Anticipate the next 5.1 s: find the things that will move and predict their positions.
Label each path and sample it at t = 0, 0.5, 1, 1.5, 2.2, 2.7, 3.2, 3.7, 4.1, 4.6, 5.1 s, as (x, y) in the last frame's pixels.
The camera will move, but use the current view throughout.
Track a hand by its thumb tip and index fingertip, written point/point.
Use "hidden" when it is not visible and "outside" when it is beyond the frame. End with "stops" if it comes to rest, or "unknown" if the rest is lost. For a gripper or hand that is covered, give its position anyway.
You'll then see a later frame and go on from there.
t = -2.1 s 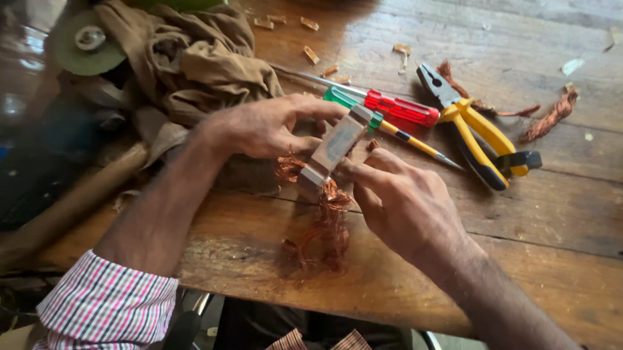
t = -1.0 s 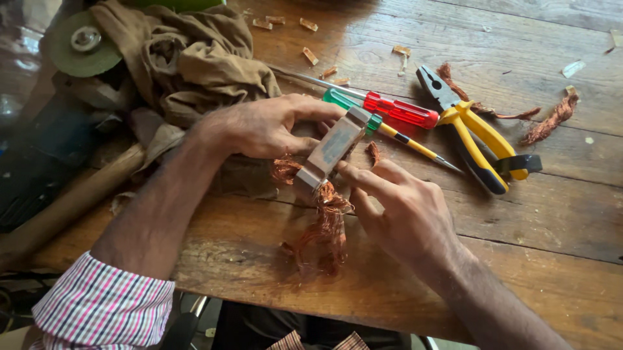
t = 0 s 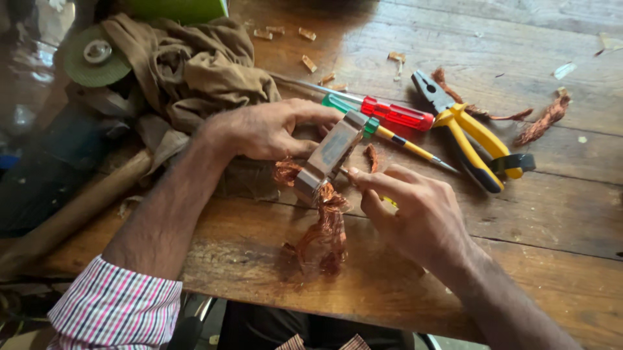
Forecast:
small translucent yellow screwdriver: (386, 200) (393, 188) (399, 175) (406, 163) (412, 157) (414, 167) hidden hidden hidden (427, 176) (427, 176)
left hand: (320, 154)/(349, 124) (320, 155)/(347, 124) (320, 153)/(347, 124) (318, 154)/(347, 126) (325, 154)/(335, 143) (330, 167)/(327, 151) (329, 165)/(327, 151) (331, 167)/(326, 147) (330, 169)/(324, 145) (318, 153)/(326, 145) (323, 146)/(332, 133)
right hand: (362, 196)/(352, 175) (362, 195)/(347, 172) (367, 197)/(352, 176) (393, 169)/(386, 148) (399, 157)/(402, 141) (400, 160)/(398, 142) (358, 193)/(352, 172) (359, 196)/(351, 174) (357, 194)/(351, 173) (364, 202)/(342, 166) (359, 198)/(345, 162)

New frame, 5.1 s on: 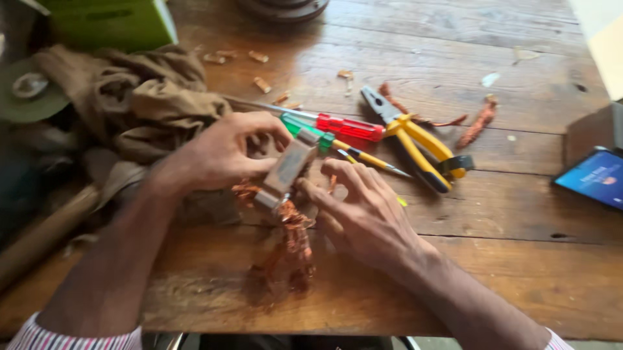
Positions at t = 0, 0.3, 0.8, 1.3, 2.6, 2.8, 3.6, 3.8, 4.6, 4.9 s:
small translucent yellow screwdriver: (381, 184) (366, 180) (364, 173) (364, 172) (362, 177) (364, 179) (378, 180) (378, 180) (373, 168) (345, 192)
left hand: (283, 164)/(291, 150) (300, 182)/(305, 153) (299, 174)/(306, 155) (306, 179)/(302, 157) (304, 176)/(305, 153) (304, 176)/(305, 156) (306, 179)/(305, 159) (300, 179)/(300, 158) (281, 169)/(300, 155) (282, 171)/(299, 157)
right hand: (322, 211)/(305, 178) (344, 173)/(342, 151) (348, 167)/(347, 144) (347, 166)/(346, 145) (341, 174)/(340, 154) (344, 173)/(342, 154) (404, 128)/(403, 117) (393, 133)/(396, 125) (358, 169)/(354, 153) (338, 198)/(331, 178)

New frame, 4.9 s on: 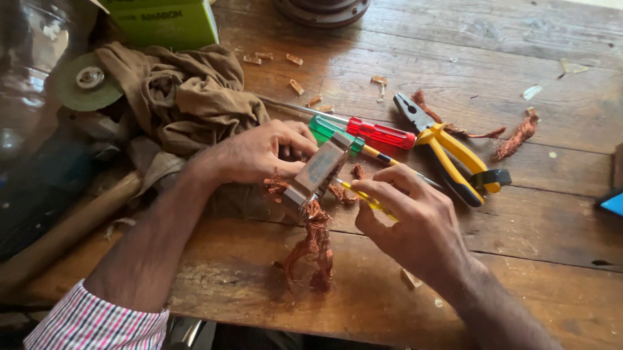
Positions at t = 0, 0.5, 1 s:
right hand: (362, 206)/(356, 185) (345, 209)/(333, 184) (366, 188)/(365, 173)

